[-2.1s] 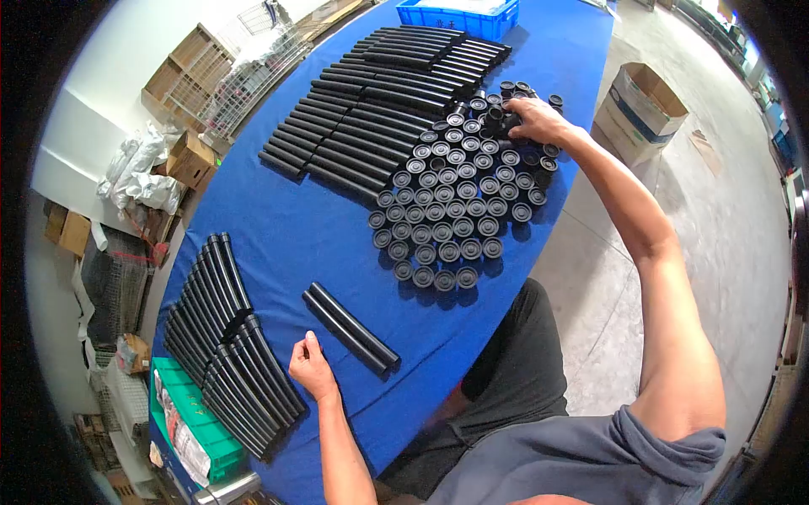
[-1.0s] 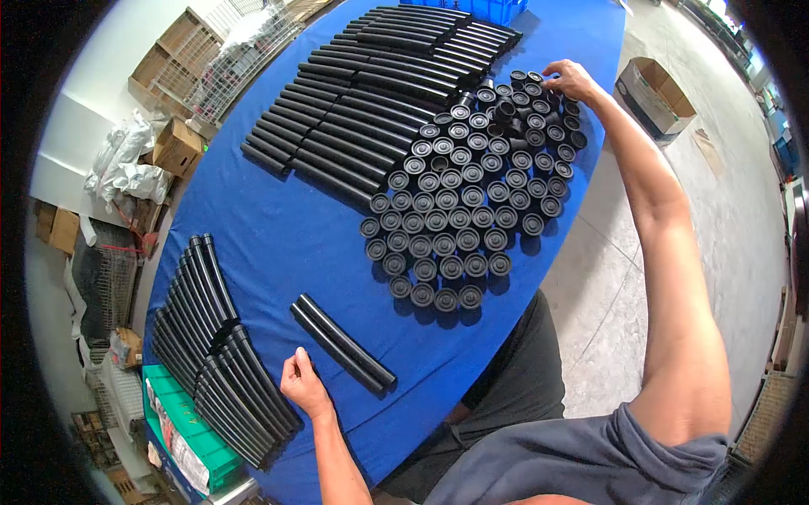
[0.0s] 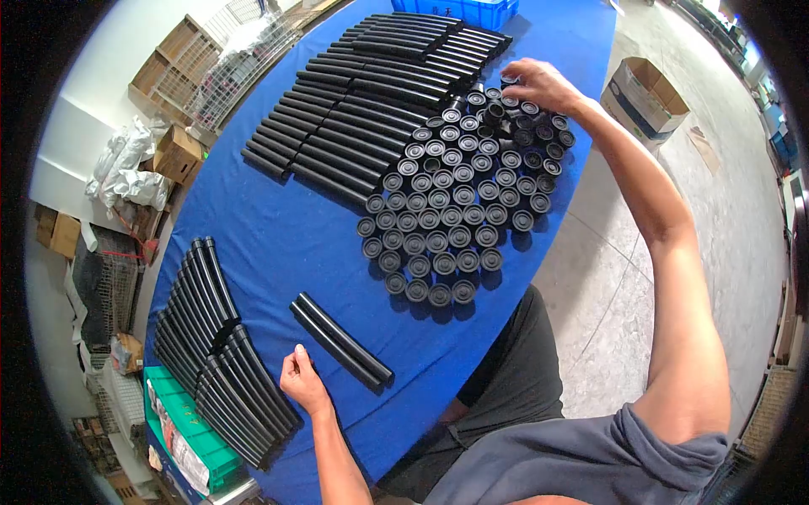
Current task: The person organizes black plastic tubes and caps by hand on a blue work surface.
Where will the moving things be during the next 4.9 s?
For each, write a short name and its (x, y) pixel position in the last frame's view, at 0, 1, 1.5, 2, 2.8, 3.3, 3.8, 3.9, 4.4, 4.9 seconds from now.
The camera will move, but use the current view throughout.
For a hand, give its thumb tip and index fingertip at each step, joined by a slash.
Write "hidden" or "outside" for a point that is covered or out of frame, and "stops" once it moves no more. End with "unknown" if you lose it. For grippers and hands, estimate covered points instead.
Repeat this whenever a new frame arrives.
right hand: (506, 92)/(503, 74) (486, 59)/(490, 55) (493, 76)/(492, 61) (482, 82)/(480, 72) (478, 72)/(485, 71) (454, 101)/(460, 94) (472, 80)/(477, 76) (494, 102)/(498, 94) (511, 117)/(510, 114) (501, 143)/(513, 129)

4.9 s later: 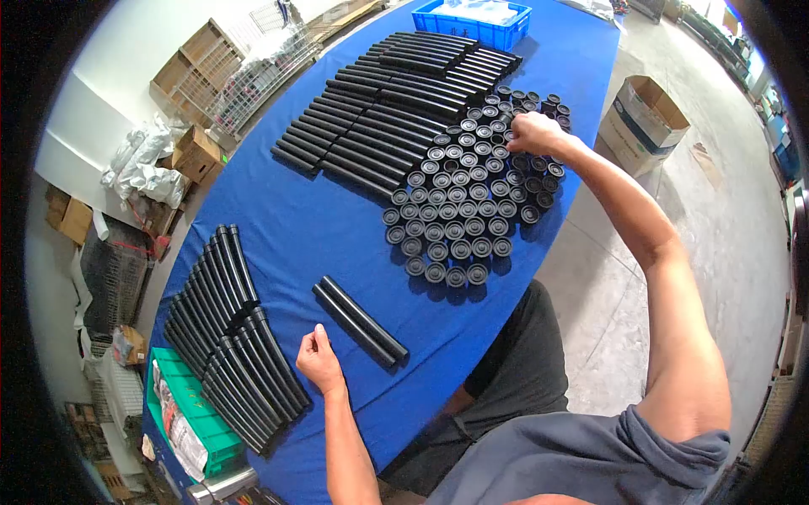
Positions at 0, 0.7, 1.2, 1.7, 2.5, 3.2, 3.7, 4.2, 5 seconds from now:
round black plastic cap: (512, 134) (520, 119) (548, 111) hidden hidden hidden hidden hidden hidden
right hand: (511, 149)/(522, 137) (523, 128)/(522, 126) (552, 122)/(557, 116) (553, 125)/(553, 123) (525, 114)/(527, 110) (509, 117)/(510, 112) (507, 113)/(509, 107) stops

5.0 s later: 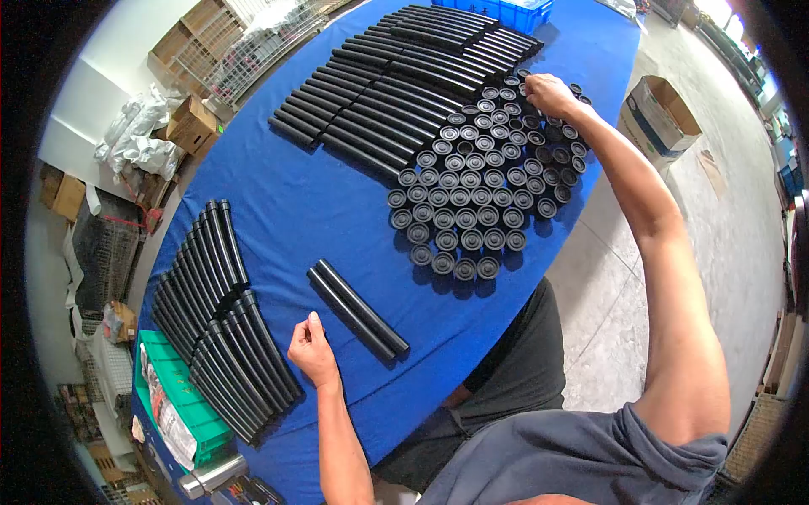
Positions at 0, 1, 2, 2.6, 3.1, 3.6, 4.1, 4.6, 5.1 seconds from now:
right hand: (527, 95)/(529, 91) (526, 99)/(528, 96) (541, 115)/(541, 108) (595, 159)/(600, 137) (586, 148)/(587, 140) (575, 98)/(569, 92) (577, 97)/(569, 95) (582, 89)/(574, 82) (557, 102)/(562, 91)

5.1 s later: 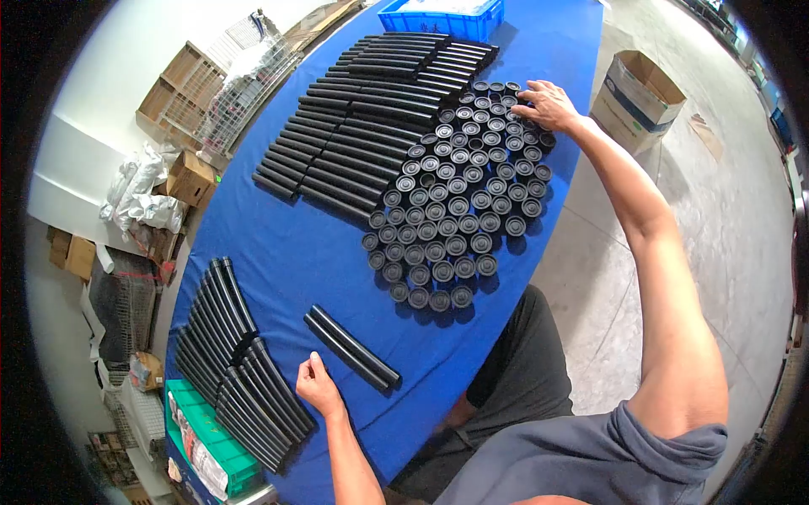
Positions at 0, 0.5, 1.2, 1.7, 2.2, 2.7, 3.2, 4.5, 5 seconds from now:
left hand: (312, 353)/(321, 364) (312, 353)/(322, 364) (310, 354)/(318, 361) (307, 361)/(317, 367) (306, 365)/(313, 367) (305, 364)/(314, 368) (313, 357)/(295, 349) unknown
right hand: (515, 110)/(521, 95) (538, 69)/(535, 80) (583, 131)/(577, 129) (462, 349)/(457, 336) (456, 360)/(455, 352) (400, 404)/(363, 384) (391, 393)/(365, 386) (426, 40)/(437, 63) (425, 42)/(427, 57)

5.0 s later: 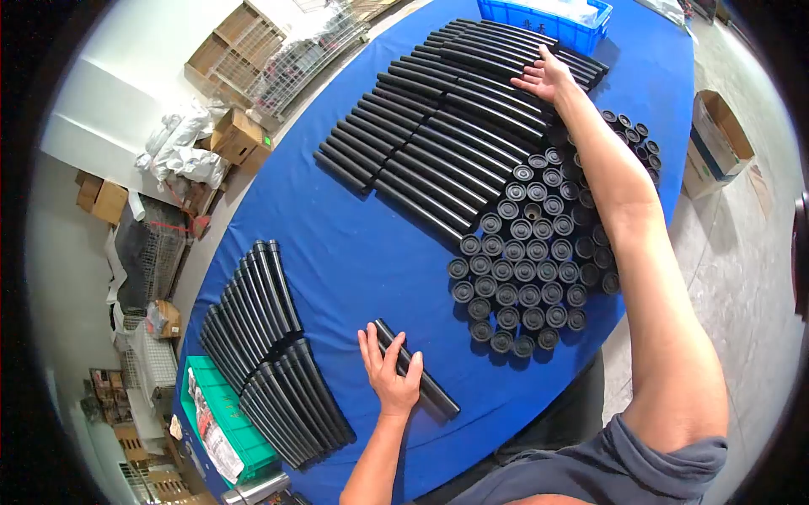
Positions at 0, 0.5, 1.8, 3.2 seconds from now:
bunch of black plastic tubes: (489, 58) (483, 53) (456, 408) (423, 391)
right hand: (539, 45)/(534, 60) (527, 48)/(518, 53) (445, 303)/(448, 300) (363, 337)/(365, 321)

